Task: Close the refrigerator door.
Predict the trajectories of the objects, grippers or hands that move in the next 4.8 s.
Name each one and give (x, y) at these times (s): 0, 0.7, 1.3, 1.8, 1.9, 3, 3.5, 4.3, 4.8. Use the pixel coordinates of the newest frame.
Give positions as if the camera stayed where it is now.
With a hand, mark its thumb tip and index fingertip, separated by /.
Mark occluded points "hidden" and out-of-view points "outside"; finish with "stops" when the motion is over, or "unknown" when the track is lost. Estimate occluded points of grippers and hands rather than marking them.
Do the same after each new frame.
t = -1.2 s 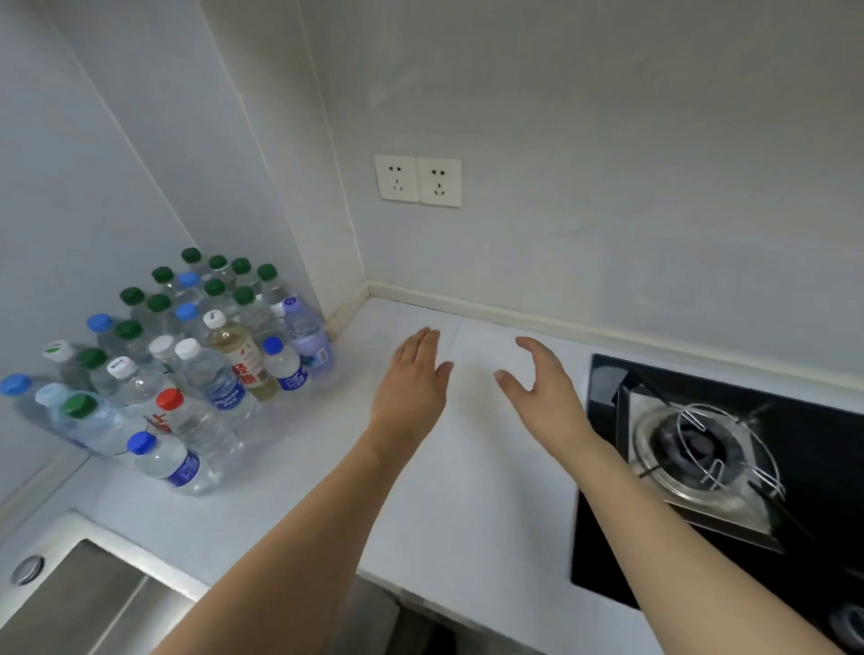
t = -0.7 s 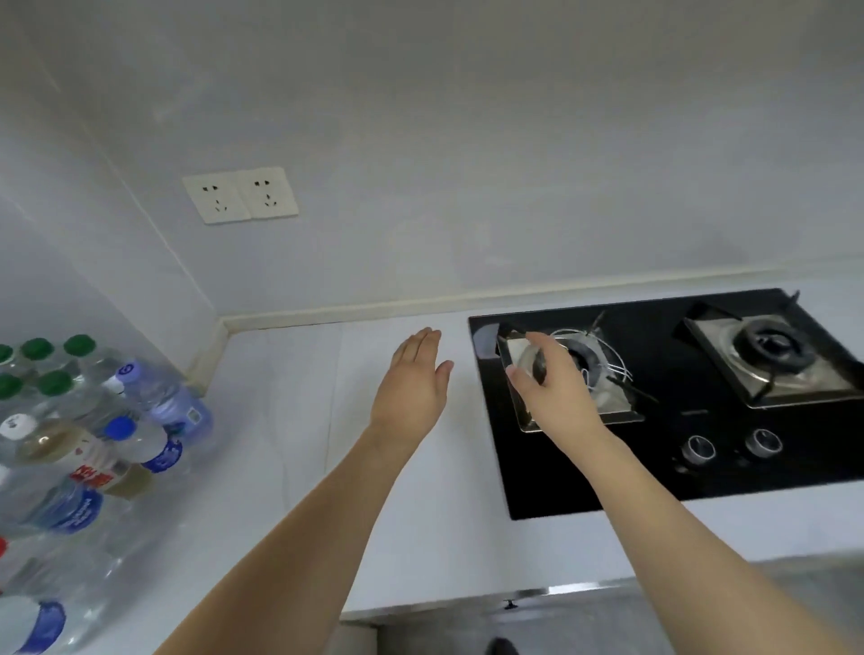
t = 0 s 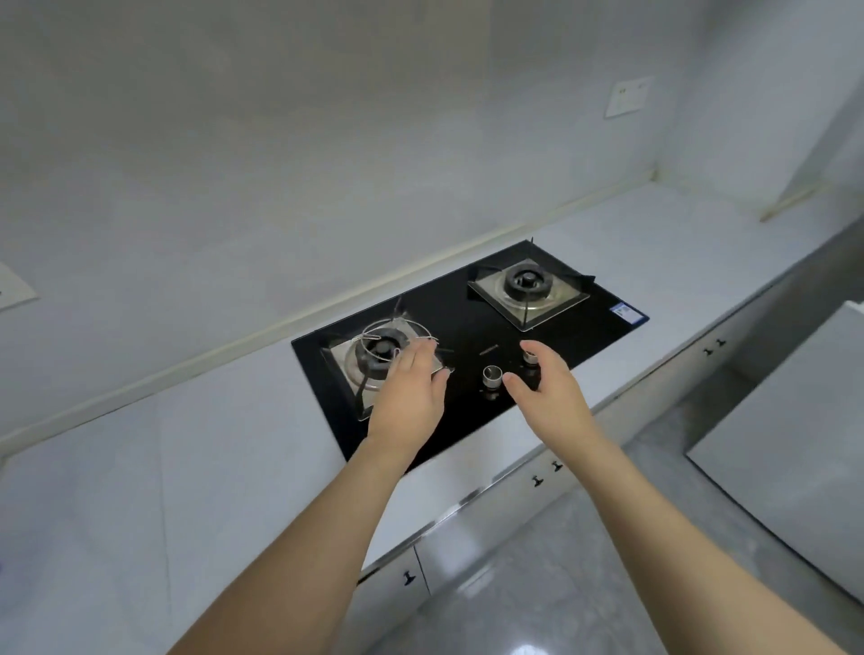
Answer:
left hand: (443, 367)/(433, 339) (619, 415)/(601, 373) (807, 484)/(766, 433) outside outside outside unknown
right hand: (507, 370)/(522, 336) (719, 439)/(725, 398) outside outside outside unknown

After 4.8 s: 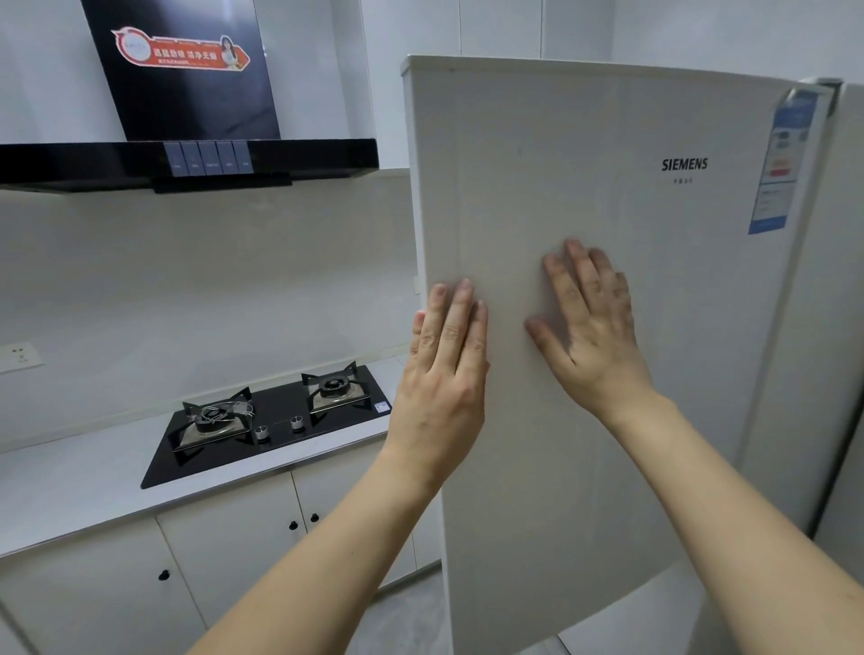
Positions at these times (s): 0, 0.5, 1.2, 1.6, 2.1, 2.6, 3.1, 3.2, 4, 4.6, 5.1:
white Siemens refrigerator door: (601, 344) (595, 339) (597, 321) (603, 317) (608, 307) (622, 306) (649, 309) (652, 310) (681, 308) (698, 305) (710, 301)
left hand: (474, 351)/(472, 300) (453, 320)/(431, 280) (442, 284)/(424, 254) (452, 274)/(433, 246) (463, 267)/(447, 242) (475, 259)/(461, 239) (491, 252)/(477, 233) (494, 251)/(481, 232) (513, 246)/(503, 228) (530, 243)/(519, 225) (544, 239)/(535, 221)
right hand: (532, 318)/(552, 254) (500, 299)/(517, 242) (485, 266)/(501, 221) (486, 260)/(501, 221) (495, 255)/(504, 218) (504, 252)/(512, 218) (524, 246)/(531, 215) (527, 246)/(534, 215) (542, 243)/(549, 214) (552, 240)/(560, 212) (564, 237)/(569, 209)

